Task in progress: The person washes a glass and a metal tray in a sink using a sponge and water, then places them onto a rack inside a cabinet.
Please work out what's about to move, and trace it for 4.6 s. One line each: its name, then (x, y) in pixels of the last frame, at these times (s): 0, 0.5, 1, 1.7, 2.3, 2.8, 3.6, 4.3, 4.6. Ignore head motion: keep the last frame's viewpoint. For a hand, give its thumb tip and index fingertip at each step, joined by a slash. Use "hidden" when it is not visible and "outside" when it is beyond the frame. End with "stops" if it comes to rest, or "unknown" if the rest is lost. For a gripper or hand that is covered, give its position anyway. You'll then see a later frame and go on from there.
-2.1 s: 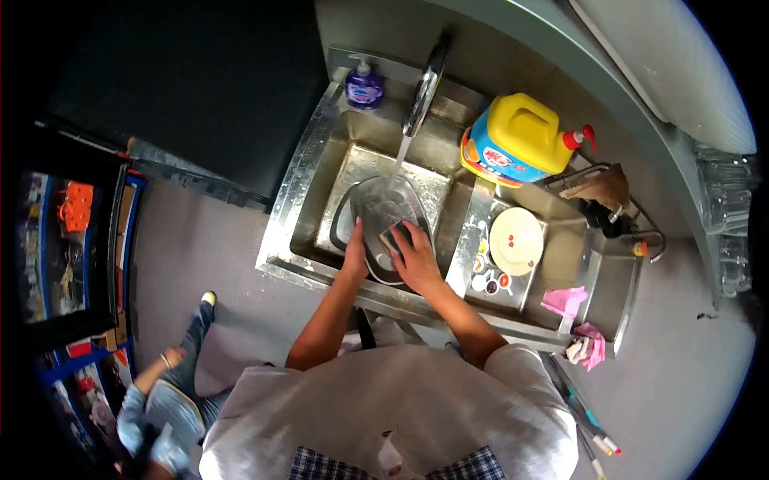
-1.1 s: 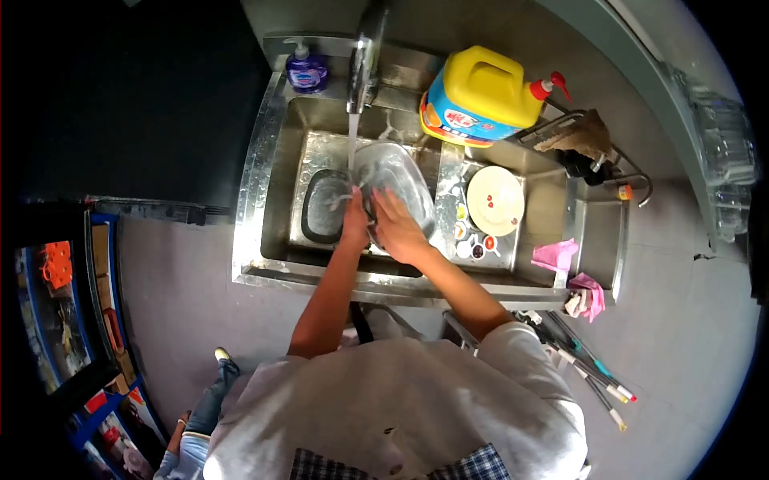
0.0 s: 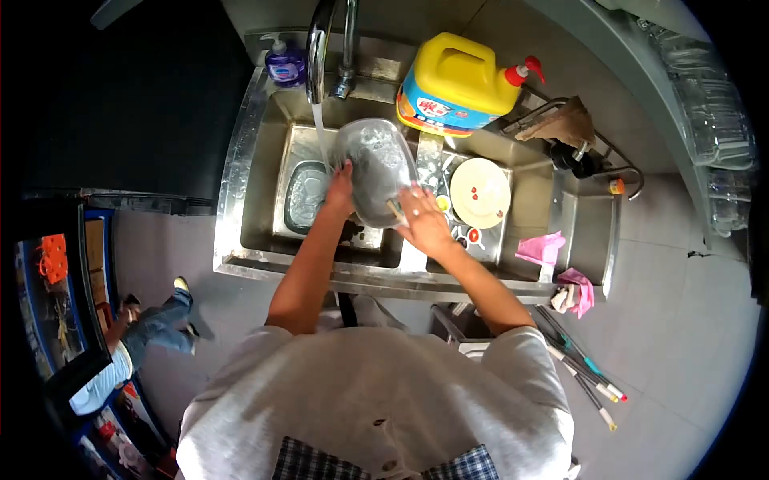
oval metal tray: (375, 172) (375, 169) (375, 178) (370, 181) (345, 175) (363, 183) (355, 178) (345, 171) (334, 170)
green and yellow sponge: (399, 209) (410, 195) (407, 196) (401, 162) (389, 150) (409, 161) (406, 170) (400, 149) (344, 114)
left hand: (346, 160)/(348, 163) (346, 157)/(343, 158) (350, 170)/(351, 167) (353, 182)/(350, 164) (312, 193)/(321, 176) (328, 192)/(333, 175) (320, 197)/(322, 182) (317, 188)/(316, 178) (307, 185)/(308, 174)
right hand: (398, 225)/(400, 194) (408, 200)/(438, 177) (408, 205)/(415, 205) (402, 171)/(405, 168) (390, 157)/(394, 152) (409, 168)/(408, 161) (408, 174)/(415, 158) (403, 146)/(407, 130) (342, 93)/(347, 87)

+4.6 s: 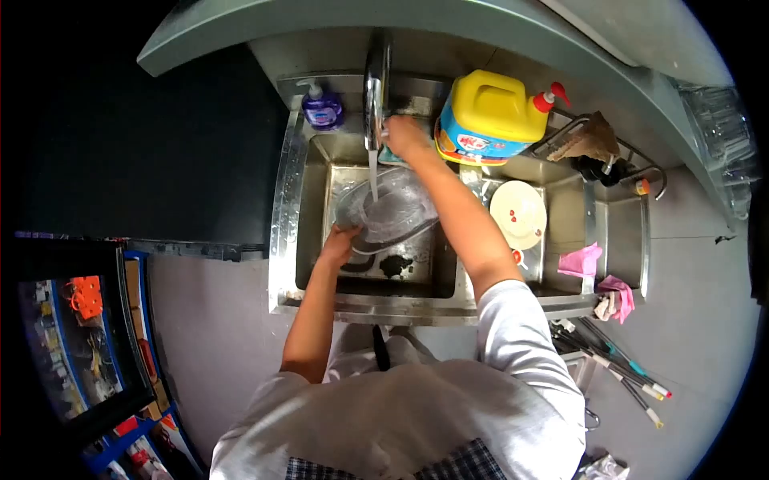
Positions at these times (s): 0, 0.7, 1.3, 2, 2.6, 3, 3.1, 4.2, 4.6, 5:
oval metal tray: (384, 210) (399, 234) (424, 223) (380, 207) (399, 196) (404, 209) (396, 213) (370, 217) (372, 211) (371, 218)
green and yellow sponge: (389, 155) (441, 221) (373, 224) (398, 206) (417, 195) (422, 218) (425, 203) (394, 175) (412, 176) (403, 168)
left hand: (360, 225)/(359, 215) (373, 252)/(368, 234) (365, 229)/(371, 231) (355, 228)/(346, 218) (385, 240)/(393, 239) (394, 254)/(414, 262) (387, 251)/(403, 258) (353, 227)/(362, 233) (339, 212)/(355, 210) (337, 216)/(352, 211)
right hand: (385, 135)/(389, 128) (437, 228)/(445, 218) (384, 227)/(392, 216) (403, 221)/(406, 207) (412, 204)/(413, 191) (422, 199)/(411, 192) (419, 200)/(413, 192) (397, 180)/(389, 186) (414, 192)/(415, 180) (413, 190)/(413, 169)

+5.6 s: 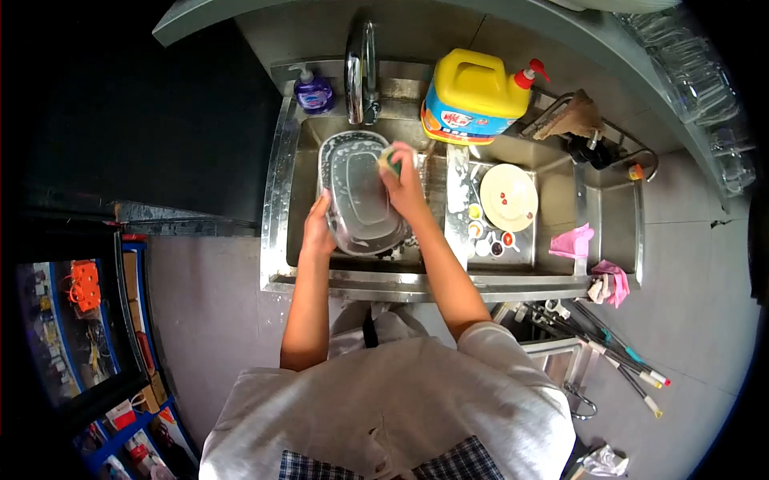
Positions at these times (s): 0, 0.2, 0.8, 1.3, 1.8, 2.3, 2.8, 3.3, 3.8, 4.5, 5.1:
oval metal tray: (362, 192) (354, 181) (362, 190) (355, 183) (353, 189) (349, 198) (360, 191) (362, 188) (352, 187) (350, 164) (354, 182)
green and yellow sponge: (389, 161) (375, 171) (353, 188) (387, 212) (372, 162) (458, 204) (460, 219) stops
left hand: (325, 189)/(339, 184) (324, 180)/(340, 175) (321, 190)/(349, 177) (330, 188)/(345, 179) (328, 193)/(343, 184) (319, 197)/(335, 191) (325, 193)/(336, 187) (339, 194)/(345, 184) (332, 192)/(338, 182) (346, 174)/(333, 164) (336, 163)/(341, 164)
right hand: (385, 169)/(390, 157) (370, 183)/(376, 155) (344, 209)/(337, 183) (364, 224)/(362, 195) (366, 171)/(369, 153) (446, 212)/(456, 197) (371, 113)/(376, 100) (342, 194)/(343, 174) (342, 173)/(347, 153) (375, 170)/(371, 169) (361, 197)/(360, 195)

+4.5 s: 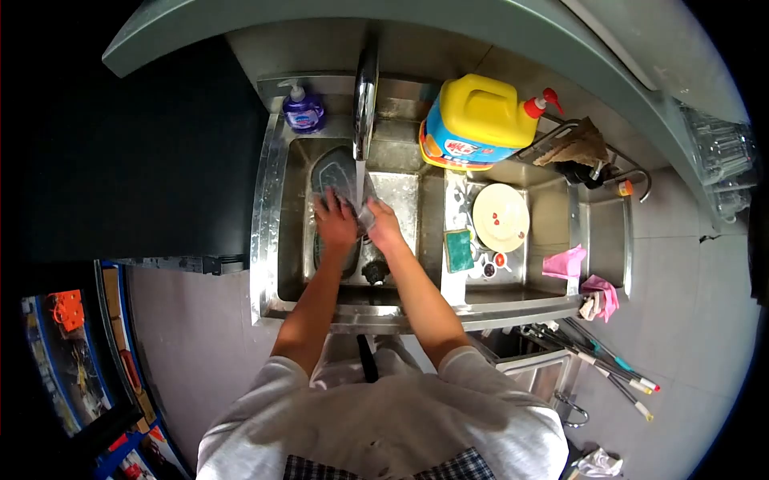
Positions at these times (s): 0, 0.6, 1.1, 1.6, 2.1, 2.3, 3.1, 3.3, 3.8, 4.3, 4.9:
oval metal tray: (344, 192) (349, 211) (365, 209) (355, 195) (360, 211) (334, 226) (346, 224) (353, 219) (339, 213) (348, 201) (361, 204)
left hand: (340, 203)/(325, 191) (328, 188)/(332, 188) (328, 198)/(329, 183) (317, 202)/(315, 201) (324, 226)/(321, 223) (301, 236)/(301, 240) (312, 244)/(315, 244) (322, 236)/(321, 247) (328, 222)/(319, 228) (376, 194)/(385, 196) (339, 205)/(361, 201)
right hand: (371, 199)/(366, 196) (358, 230)/(356, 228) (382, 244)/(375, 227) (389, 210)/(391, 203) (391, 219)/(391, 213) (368, 222)/(368, 216) (382, 218)/(387, 206) (388, 211)/(391, 197) (356, 200)/(353, 190) (351, 197)/(358, 175) (389, 192)/(391, 203)

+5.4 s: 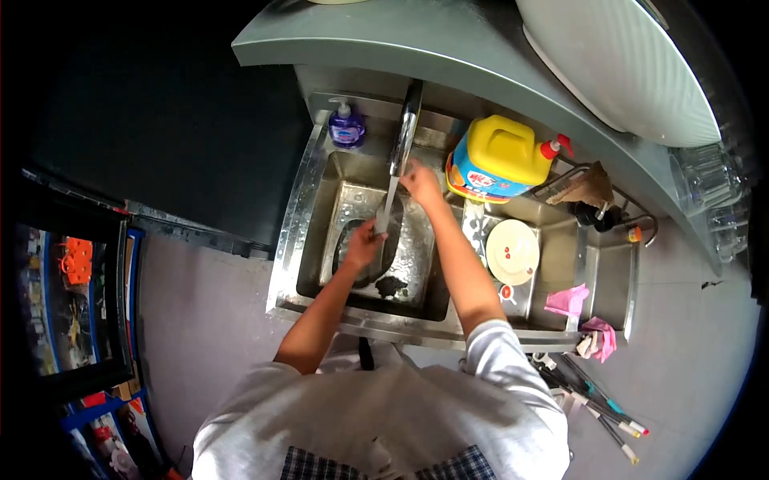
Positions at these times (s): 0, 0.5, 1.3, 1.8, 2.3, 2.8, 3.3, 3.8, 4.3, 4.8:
oval metal tray: (386, 218) (373, 233) (413, 260) (385, 251) (382, 282) (363, 300) (229, 317) (195, 269) (199, 267) (201, 321)
chrome faucet handle: (406, 170) (398, 154) stops
small black-framed glass cabinet door: (198, 233) (198, 233) (198, 233) (198, 233) (208, 255) (189, 294) (178, 300) (179, 299) (185, 299) (186, 289)
left hand: (384, 236)/(382, 223) (365, 256)/(370, 239) (273, 312)/(263, 299) (261, 270)/(246, 253) (243, 282)/(237, 269) (212, 376)/(200, 364) (172, 382)/(161, 380) (163, 384)/(162, 386) (165, 390)/(163, 396) (183, 390)/(172, 381)
right hand: (403, 178)/(408, 174) (404, 173)/(413, 178) (429, 253)/(425, 232) (422, 245)/(425, 226) (408, 274)/(411, 251) (388, 298)/(401, 287) (252, 321)/(255, 316) (210, 269)/(211, 268) (211, 278)/(214, 272) (219, 319)/(223, 312)

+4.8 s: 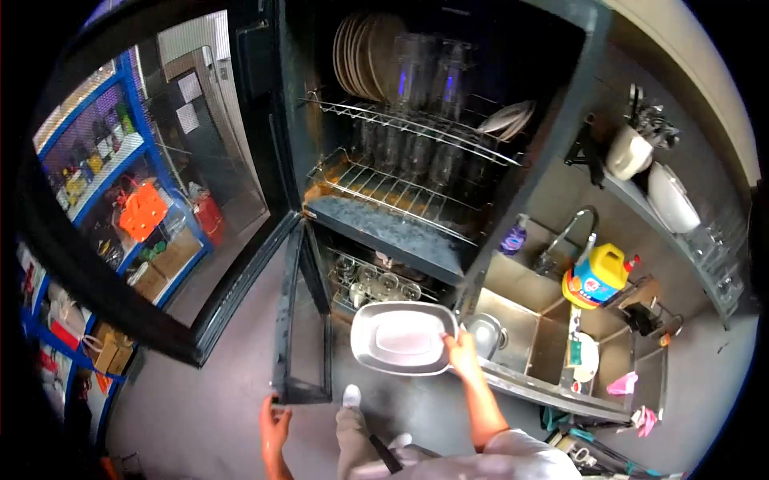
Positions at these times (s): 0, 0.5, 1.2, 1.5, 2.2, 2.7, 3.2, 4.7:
oval metal tray: (405, 337) (572, 382) (559, 387) (546, 378) (394, 352) (396, 303) (383, 304) (408, 292)
small black-framed glass cabinet door: (306, 318) (350, 304) (361, 304) (335, 303) (288, 329) stops
left hand: (289, 413)/(277, 398) (411, 382)/(404, 358) (416, 374)/(414, 355) (355, 409)/(353, 387) (346, 394)/(343, 371) (387, 318)/(390, 305) (382, 315)/(378, 306) (370, 310)/(370, 304)
right hand: (445, 335)/(444, 332) (603, 397)/(603, 387) (594, 402)/(593, 398) (578, 393)/(580, 390) (427, 356)/(428, 346) (431, 321)/(428, 316) (442, 343)/(436, 341) (429, 299)/(434, 287)

